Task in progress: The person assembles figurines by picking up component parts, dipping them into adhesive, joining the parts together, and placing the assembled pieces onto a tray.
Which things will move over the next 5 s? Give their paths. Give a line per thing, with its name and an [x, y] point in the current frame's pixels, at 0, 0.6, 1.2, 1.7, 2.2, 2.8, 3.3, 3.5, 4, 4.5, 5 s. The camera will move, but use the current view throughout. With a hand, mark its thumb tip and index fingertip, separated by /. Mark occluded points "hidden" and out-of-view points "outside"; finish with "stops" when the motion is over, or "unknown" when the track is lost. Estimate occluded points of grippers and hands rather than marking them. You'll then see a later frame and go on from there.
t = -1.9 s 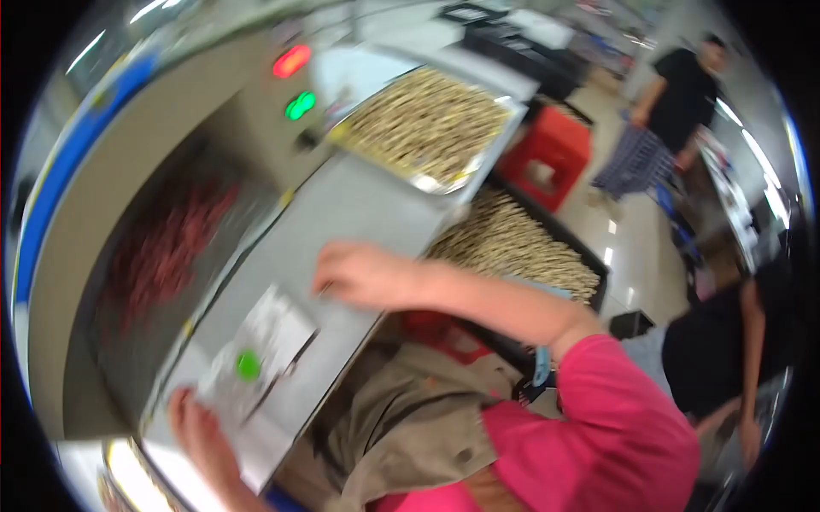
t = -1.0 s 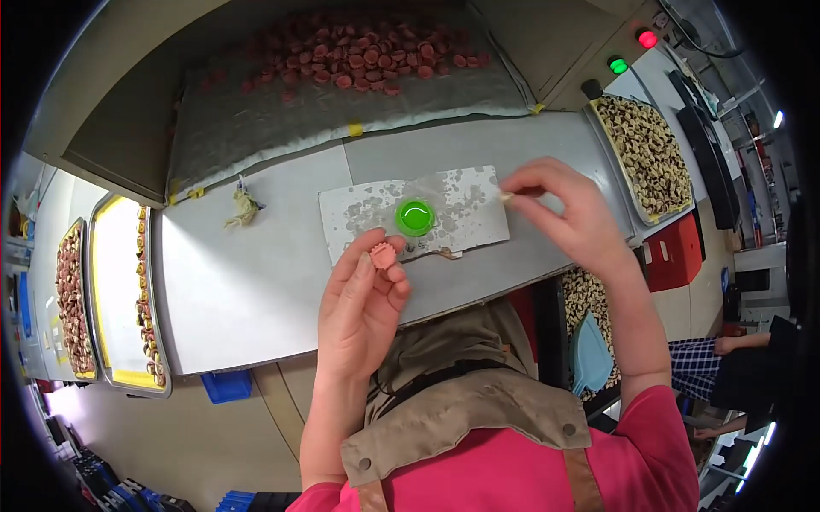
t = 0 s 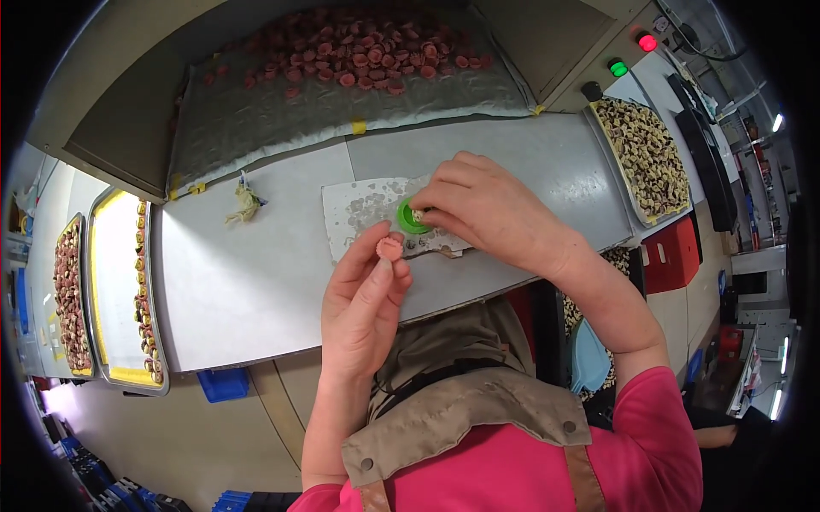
pink figurine base: [389, 248] [389, 253] [401, 253] [448, 271] [469, 269] [420, 329] hidden hidden hidden hidden hidden
cream and brown figurine head: [419, 215] [402, 253] [409, 252] [455, 275] [477, 271] [425, 329] hidden hidden hidden hidden hidden
left hand: [376, 260]/[378, 227] [371, 254]/[393, 228] [382, 258]/[397, 230] [436, 272]/[415, 223] [496, 290]/[469, 241] [396, 331]/[396, 299] [117, 311]/[116, 309] [121, 314]/[124, 305] [198, 164]/[198, 143] [310, 86]/[300, 82] [389, 241]/[404, 216]
right hand: [434, 223]/[429, 208] [421, 262]/[410, 239] [422, 268]/[421, 245] [445, 298]/[444, 257] [469, 288]/[470, 262] [514, 274]/[519, 220] [654, 186]/[651, 175] [655, 184]/[654, 174] [657, 176]/[655, 166] [558, 209]/[554, 191] [542, 218]/[538, 196]

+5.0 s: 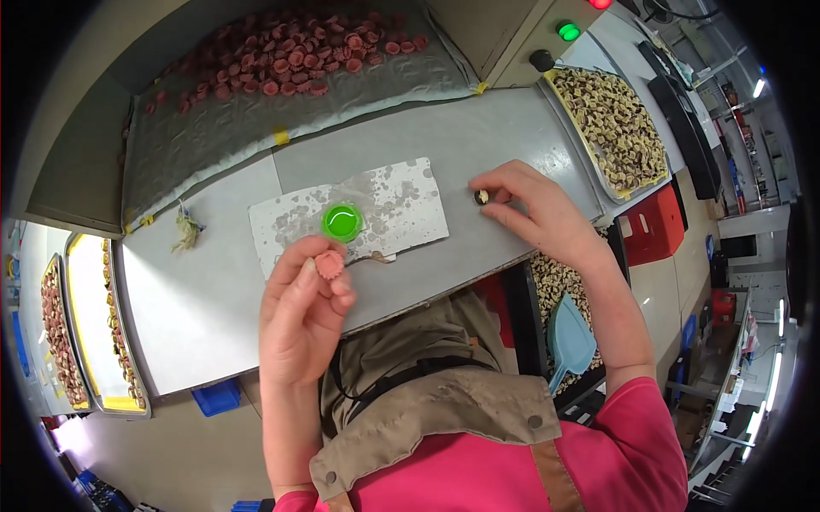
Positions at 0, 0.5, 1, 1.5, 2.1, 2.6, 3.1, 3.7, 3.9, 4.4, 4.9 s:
pink figurine base: [329, 265] [322, 279] [314, 285] [305, 274] [315, 274] [316, 277] [317, 277] [399, 284] [396, 290] [413, 298] [402, 296]
cream and brown figurine head: [482, 197] [477, 213] [335, 233] [336, 227] [340, 241] [314, 283] [324, 275] [406, 288] [405, 292] [423, 301] [411, 297]
left hand: [301, 267]/[319, 236] [296, 285]/[309, 253] [292, 292]/[301, 259] [284, 286]/[288, 250] [295, 288]/[305, 251] [300, 283]/[307, 249] [311, 290]/[309, 256] [429, 316]/[394, 253] [429, 317]/[395, 258] [389, 306]/[380, 256] [395, 306]/[392, 257]
right hand: [493, 214]/[487, 188] [494, 214]/[483, 205] [352, 239]/[342, 221] [355, 232]/[339, 217] [362, 245]/[347, 227] [337, 285]/[312, 272] [340, 286]/[326, 264] [395, 307]/[396, 275] [396, 307]/[396, 279] [413, 329]/[406, 282] [404, 321]/[408, 282]

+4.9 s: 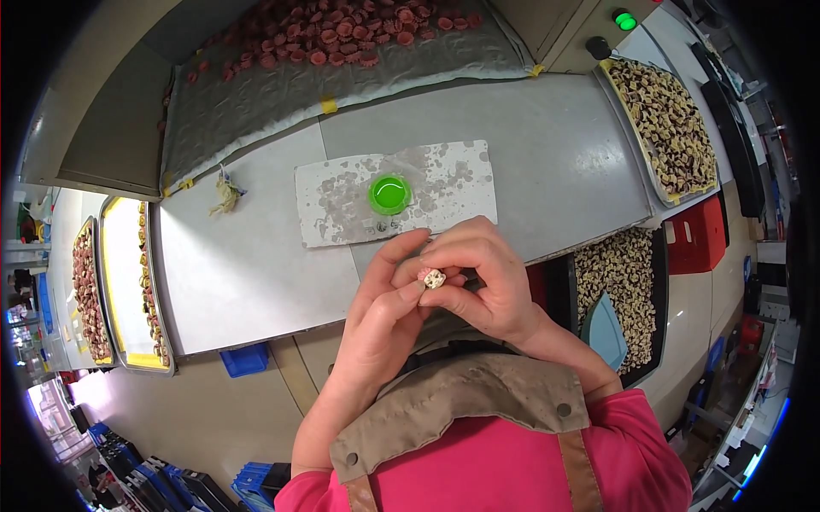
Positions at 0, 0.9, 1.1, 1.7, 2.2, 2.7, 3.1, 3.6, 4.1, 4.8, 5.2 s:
cream and brown figurine head: hidden hidden hidden [580, 182] [460, 193] [427, 195] [419, 196] [362, 202] [371, 206] [338, 252] [352, 246]
left hand: [416, 285]/[420, 235] [108, 286]/[113, 287] [120, 279]/[127, 280] [230, 72]/[217, 63] [239, 126]/[252, 104] [317, 252]/[335, 221] [309, 253]/[328, 219] [313, 254]/[323, 218] [313, 251]/[327, 219] [318, 252]/[341, 225] [334, 255]/[342, 226]
right hand: [424, 302]/[432, 262] [690, 169]/[691, 155] [689, 168]/[688, 159] [583, 193]/[583, 159] [465, 206]/[458, 176] [435, 212]/[432, 183] [436, 197]/[428, 182] [381, 210]/[368, 192] [392, 208]/[376, 191] [357, 257]/[340, 237] [361, 256]/[355, 233]

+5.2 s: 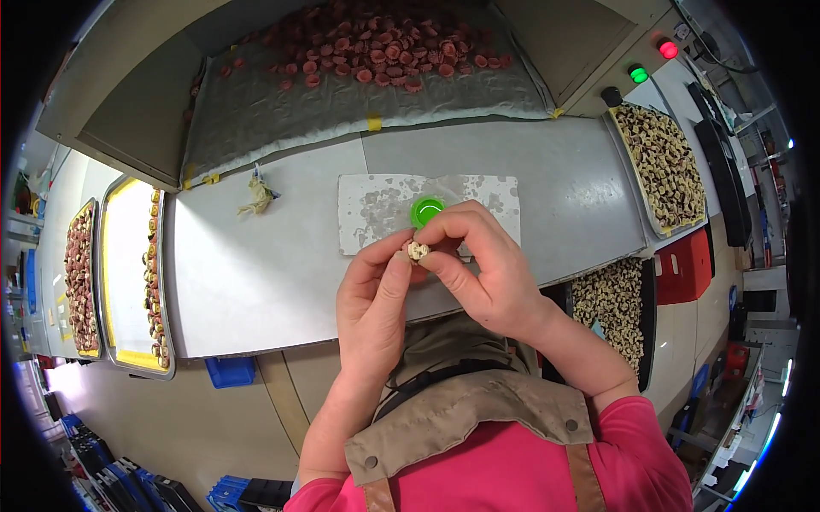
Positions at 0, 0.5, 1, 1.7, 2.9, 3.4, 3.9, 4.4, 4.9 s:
pink figurine base: [409, 251] [442, 275] [471, 275] [462, 283] hidden hidden hidden hidden hidden
cream and brown figurine head: [418, 251] [451, 278] [480, 275] [470, 286] hidden hidden hidden hidden hidden
pink figurine base: hidden hidden hidden hidden hidden hidden [421, 242] [378, 248] [387, 241]
cream and brown figurine head: hidden hidden hidden hidden hidden hidden [542, 204] [524, 207] [501, 206]
left hand: [398, 258]/[404, 233] [428, 276]/[405, 221] [492, 301]/[471, 246] [449, 290]/[445, 247] [159, 192]/[159, 175] [284, 82]/[278, 73] [402, 241]/[425, 220] [353, 254]/[385, 227] [362, 248]/[391, 219]
right hand: [429, 260]/[428, 238] [441, 301]/[441, 255] [467, 295]/[468, 268] [458, 314]/[452, 276] [676, 204]/[675, 197] [676, 200]/[676, 187] [541, 217]/[540, 198] [537, 214]/[528, 199] [523, 209]/[514, 191]

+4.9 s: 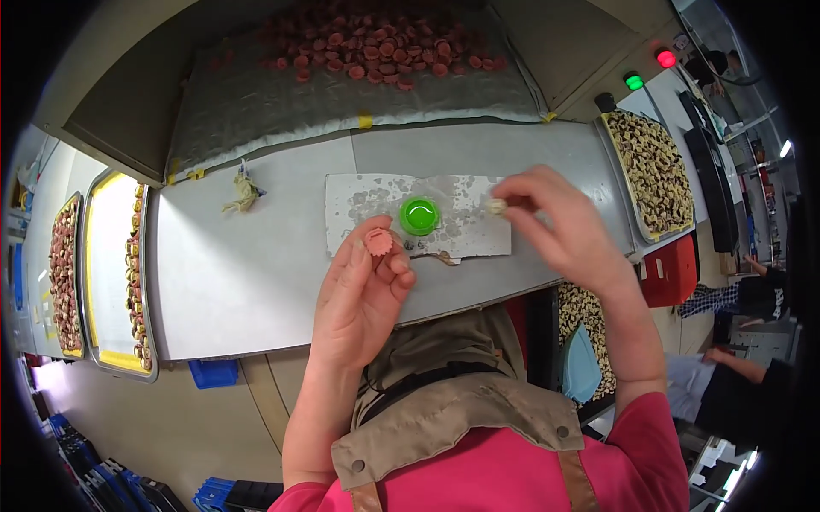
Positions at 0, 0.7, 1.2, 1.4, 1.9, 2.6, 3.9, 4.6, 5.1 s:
pink figurine base: [378, 241] [386, 241] [400, 246] [401, 244] [404, 242] [458, 273] [475, 280] hidden hidden
cream and brown figurine head: [496, 206] [415, 213] [436, 213] [421, 241] [412, 243] [465, 278] [483, 285] hidden hidden
left hand: [352, 248]/[382, 218] [366, 249]/[385, 215] [381, 254]/[391, 224] [384, 247]/[396, 223] [391, 254]/[395, 225] [447, 285]/[413, 212] [466, 287]/[459, 234] [113, 258]/[119, 239] [110, 237]/[114, 235]
right hand: [518, 210]/[510, 191] [436, 217]/[428, 202] [453, 222]/[440, 201] [442, 249]/[429, 221] [426, 259]/[420, 235] [457, 300]/[458, 264] [469, 304]/[475, 269] [685, 215]/[690, 197] [680, 219]/[679, 209]

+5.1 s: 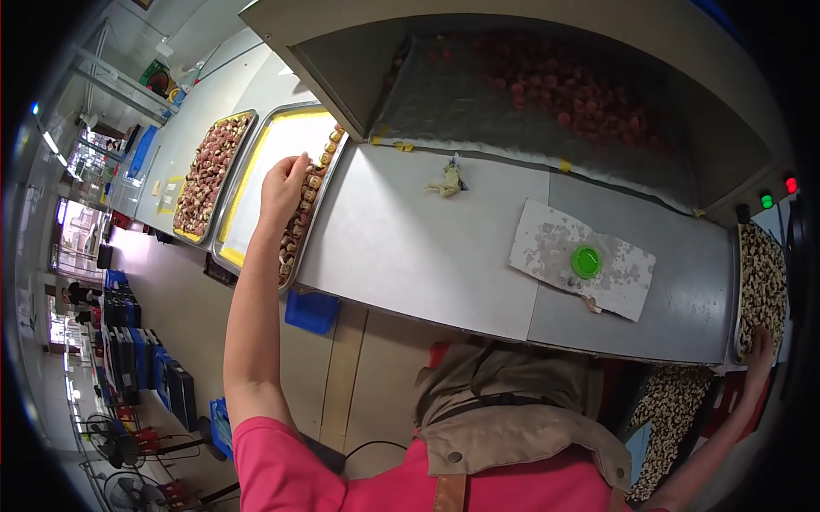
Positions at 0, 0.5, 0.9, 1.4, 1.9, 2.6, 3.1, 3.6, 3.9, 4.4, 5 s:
pink figurine base: hidden hidden hidden [578, 272] [566, 269] [558, 267] [551, 261] [563, 262] [563, 264] [566, 268] [614, 272]
cream and brown figurine head: hidden hidden [666, 276] [674, 274] [653, 271] [585, 249] [579, 244] [584, 254] [588, 260] [571, 270] [612, 278]
left hand: [306, 160]/[307, 161] [470, 127]/[466, 107] [537, 120]/[531, 104] [576, 280]/[576, 255] [554, 268]/[565, 251] [544, 266]/[558, 252] [544, 267]/[547, 243] [556, 265]/[559, 246] [552, 264]/[564, 249] [556, 268]/[568, 255] [593, 268]/[601, 252]
right hand: [758, 336]/[760, 327] [762, 327]/[764, 317] [664, 287]/[668, 267] [675, 282]/[675, 267] [661, 282]/[662, 261] [595, 259]/[592, 241] [587, 253]/[584, 239] [594, 265]/[592, 251] [597, 272]/[593, 254] [581, 281]/[584, 262] [625, 291]/[633, 267]

